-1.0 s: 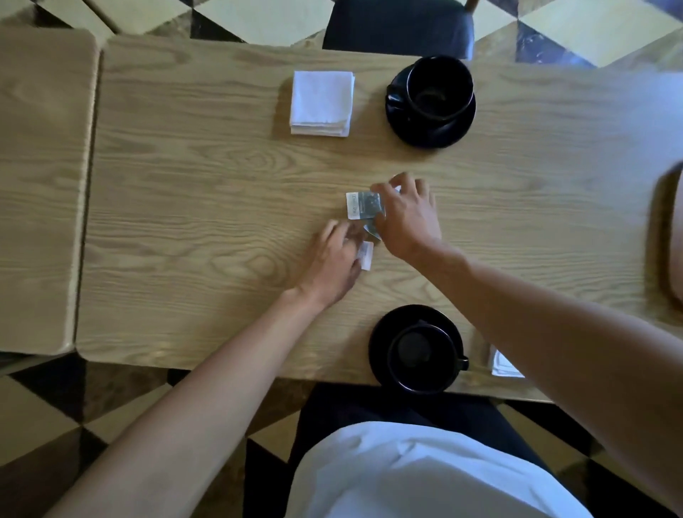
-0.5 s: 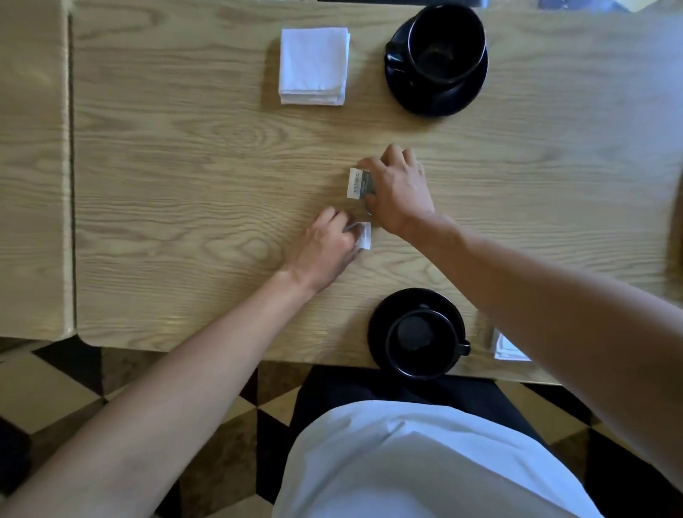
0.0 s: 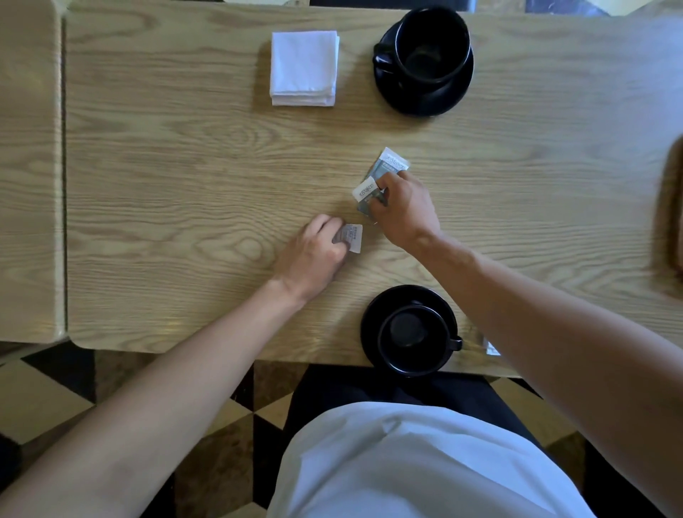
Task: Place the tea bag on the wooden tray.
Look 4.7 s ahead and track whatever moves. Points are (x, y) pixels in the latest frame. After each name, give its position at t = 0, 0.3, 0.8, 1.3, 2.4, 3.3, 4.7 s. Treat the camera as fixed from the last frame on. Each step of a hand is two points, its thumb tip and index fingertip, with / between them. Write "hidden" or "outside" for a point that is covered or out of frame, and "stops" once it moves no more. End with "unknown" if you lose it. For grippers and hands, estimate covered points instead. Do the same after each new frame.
grey-green tea bag packet with white top: (348, 237) (338, 224) (373, 217) (558, 271) outside outside outside
grey-green tea bag packet with white top: (370, 191) (384, 197) (424, 213) (674, 325) outside outside outside
left hand: (339, 246)/(331, 245) (329, 228)/(329, 229) (374, 227)/(373, 216) (596, 301)/(603, 294) outside outside outside
right hand: (372, 203)/(379, 200) (395, 203)/(395, 212) (426, 205)/(424, 216) (663, 320)/(660, 312) outside outside outside

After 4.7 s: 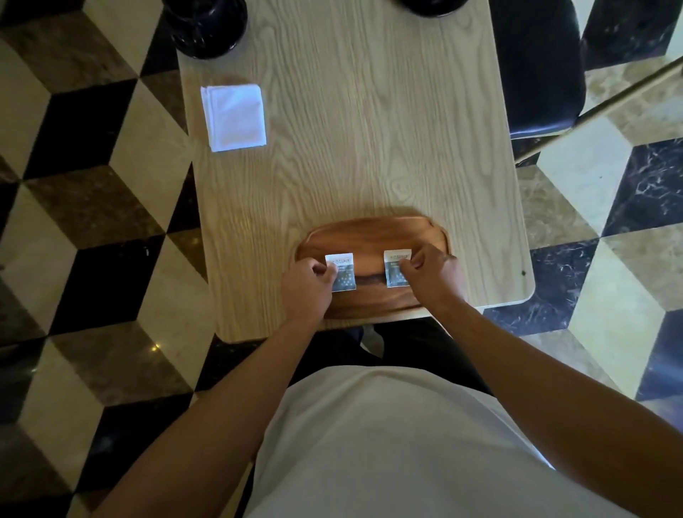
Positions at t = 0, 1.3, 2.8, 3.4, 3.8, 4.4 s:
grey-green tea bag packet with white top: outside outside (343, 227) (343, 268) stops
grey-green tea bag packet with white top: outside outside (391, 234) (398, 268) stops
left hand: (332, 261)/(326, 275) (305, 0)/outside (334, 224)/(335, 221) (336, 262)/(335, 261) (332, 265)/(326, 267) (352, 284)/(345, 256)
right hand: (406, 261)/(415, 267) (366, 7)/(360, 5) (396, 231)/(401, 224) (403, 259)/(411, 257) (403, 260)/(412, 253) (394, 277)/(394, 247)

